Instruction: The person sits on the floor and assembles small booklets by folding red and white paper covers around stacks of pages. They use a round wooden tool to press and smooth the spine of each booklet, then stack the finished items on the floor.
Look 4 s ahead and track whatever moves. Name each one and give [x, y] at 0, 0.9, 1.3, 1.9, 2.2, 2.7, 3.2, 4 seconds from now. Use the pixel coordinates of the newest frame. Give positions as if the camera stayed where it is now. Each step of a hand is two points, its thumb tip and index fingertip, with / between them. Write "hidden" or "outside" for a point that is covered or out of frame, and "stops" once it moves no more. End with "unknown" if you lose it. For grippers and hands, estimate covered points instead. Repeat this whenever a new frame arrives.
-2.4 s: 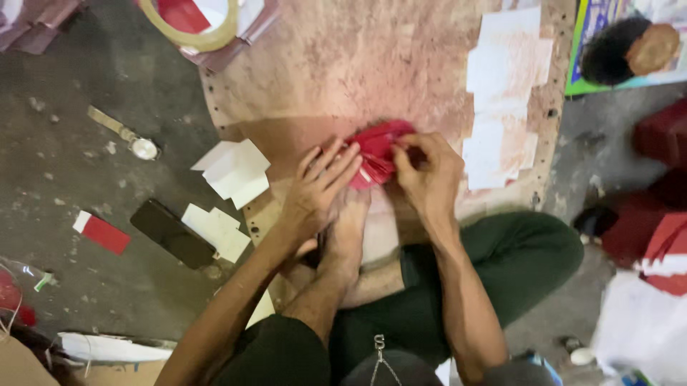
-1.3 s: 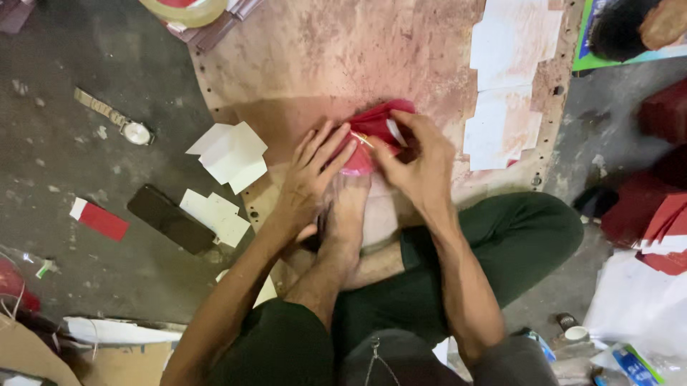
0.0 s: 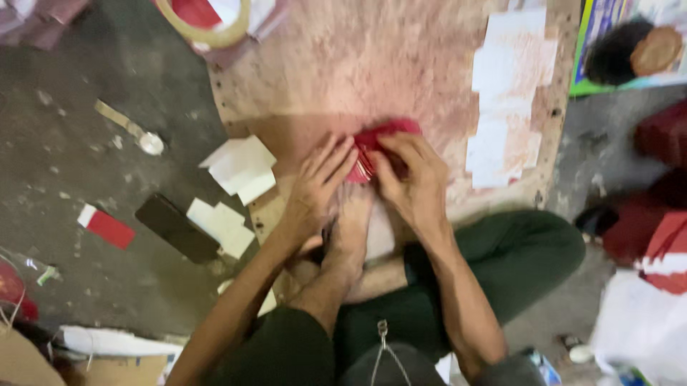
left hand: [344, 191]/[357, 151] [337, 186]/[350, 151] [340, 183]/[349, 149] [337, 184]/[347, 150] [333, 187]/[345, 151] [333, 182]/[342, 147] stops
right hand: [380, 151]/[389, 134] [386, 146]/[389, 134] [387, 141]/[393, 129] [370, 151]/[377, 136] [358, 157]/[375, 134] [356, 160]/[371, 133] [356, 154]/[366, 131] [351, 158]/[366, 132]

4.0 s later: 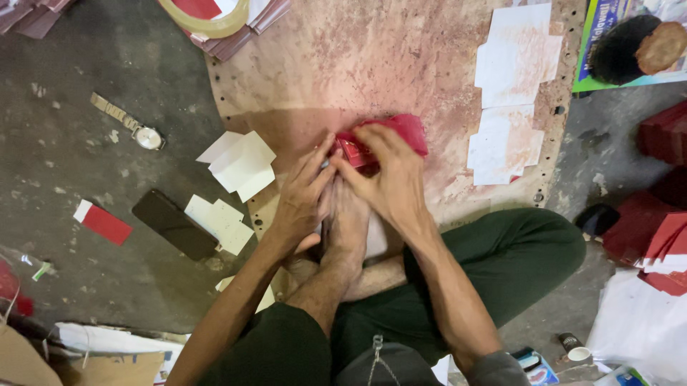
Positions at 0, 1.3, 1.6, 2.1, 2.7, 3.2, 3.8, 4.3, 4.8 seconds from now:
stack of folded glossy red covers: [381, 140] [380, 141] [380, 143] [382, 140] [390, 141] [385, 142] [356, 164] [362, 171] [376, 162]
left hand: [332, 184]/[339, 152] [332, 180]/[335, 152] [330, 180]/[331, 154] [330, 179]/[334, 158] [358, 131]/[352, 120] [374, 161]/[356, 124] [370, 169]/[373, 160] [360, 163]/[375, 156] [354, 177]/[371, 123]
right hand: [352, 161]/[367, 136] [347, 161]/[360, 133] [348, 156]/[361, 134] [337, 172]/[361, 130] [364, 170]/[375, 148] [411, 136]/[426, 129] [382, 174]/[363, 164] [400, 158]/[390, 147] [333, 220]/[374, 151]

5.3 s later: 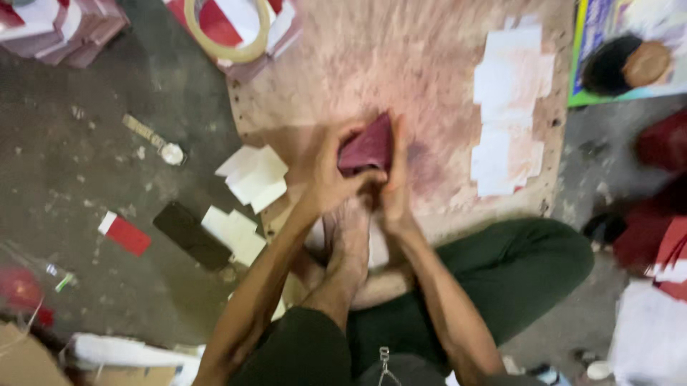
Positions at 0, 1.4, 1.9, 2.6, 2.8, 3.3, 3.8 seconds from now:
stack of folded glossy red covers: [366, 148] [387, 162] [364, 127] [372, 126] [373, 145] [381, 126] [352, 122]
left hand: [377, 165]/[352, 116] [385, 175]/[377, 153] [367, 136]/[355, 116] [364, 137]/[353, 125] [362, 152]/[360, 135] [361, 151]/[367, 127] [357, 134]/[362, 132]
right hand: [397, 170]/[413, 107] [432, 142]/[411, 141] [438, 82]/[426, 85] [437, 74]/[431, 74] [392, 134]/[387, 119] [393, 113]/[410, 68] [378, 109]/[373, 77]

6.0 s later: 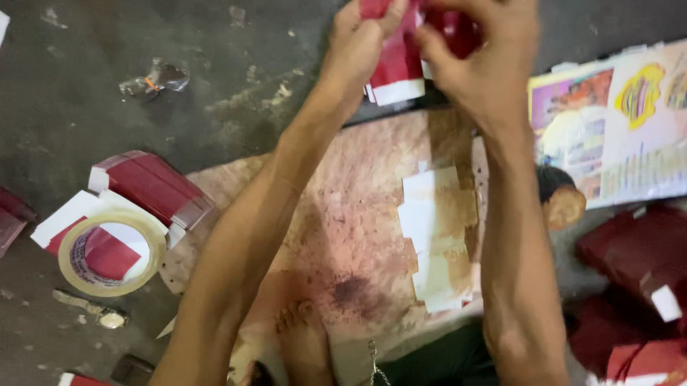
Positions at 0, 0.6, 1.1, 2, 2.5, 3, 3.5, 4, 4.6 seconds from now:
stack of folded glossy red covers: [413, 43] [329, 103] [377, 232] [377, 232] hidden hidden hidden hidden hidden
stack of red and white paper blanks: hidden hidden [126, 286] [106, 384] [345, 312] [341, 308] [342, 294] [340, 316] [353, 316]
roll of clear packing tape: [111, 253] [111, 253] [156, 274] [158, 284] [127, 248] stops
left hand: outside/[406, 2] [329, 264]/[266, 224] [88, 302]/[84, 279] outside [329, 323]/[341, 315] [328, 314]/[326, 296] [335, 327]/[331, 303] [344, 320]/[332, 296] [358, 319]/[347, 301]
right hand: [421, 37]/outside [329, 122]/[355, 77] [191, 306]/[162, 287] [250, 344]/[246, 299] [357, 318]/[372, 287] [340, 307]/[373, 280] [344, 297]/[353, 283] [372, 342]/[379, 334] [380, 332]/[388, 326]

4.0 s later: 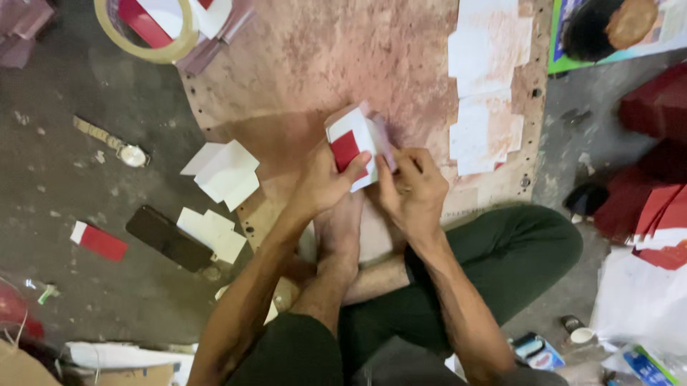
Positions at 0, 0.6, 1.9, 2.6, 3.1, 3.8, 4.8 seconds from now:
stack of red and white paper blanks: [356, 147] [369, 151] [430, 123] [425, 124] [429, 110] [417, 124] [424, 127]
left hand: [359, 159]/[347, 140] [374, 160]/[361, 154] [414, 138]/[406, 123] [397, 174]/[416, 152] [395, 172]/[416, 154] [416, 166]/[429, 136] [413, 162]/[415, 148]
right hand: [390, 162]/[397, 156] [399, 155]/[407, 151] [433, 134]/[444, 130] [433, 135]/[462, 116] [424, 137]/[471, 99] [452, 140]/[509, 103] [574, 34]/[612, 0]

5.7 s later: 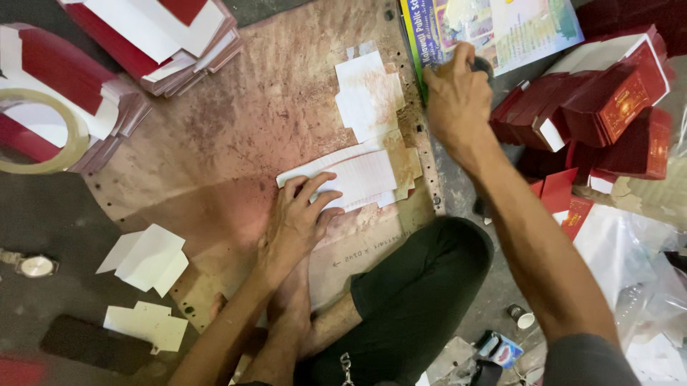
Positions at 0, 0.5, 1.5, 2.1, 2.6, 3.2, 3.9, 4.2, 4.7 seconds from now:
stack of red and white paper blanks: [339, 180] [338, 180] [340, 190] [349, 172] [351, 190] [353, 179] [348, 160] [352, 172] [355, 180]
round wooden tool with black base: [462, 73] [523, 42] [480, 47] [357, 188] [368, 171] [409, 178] [358, 192] [356, 196] [364, 179]
left hand: [338, 211]/[338, 194] [341, 211]/[337, 196] [344, 207]/[336, 179] [338, 211]/[316, 158] [346, 229]/[329, 175] [362, 203]/[357, 172] [321, 216]/[297, 168] [335, 216]/[315, 162] [315, 224]/[319, 165]
right hand: [452, 91]/[431, 68] [526, 33]/[541, 22] [483, 58]/[498, 47] [356, 204]/[375, 174] [361, 193]/[373, 166] [408, 188]/[415, 166] [346, 196]/[359, 168] [350, 203]/[356, 173] [356, 190]/[367, 167]

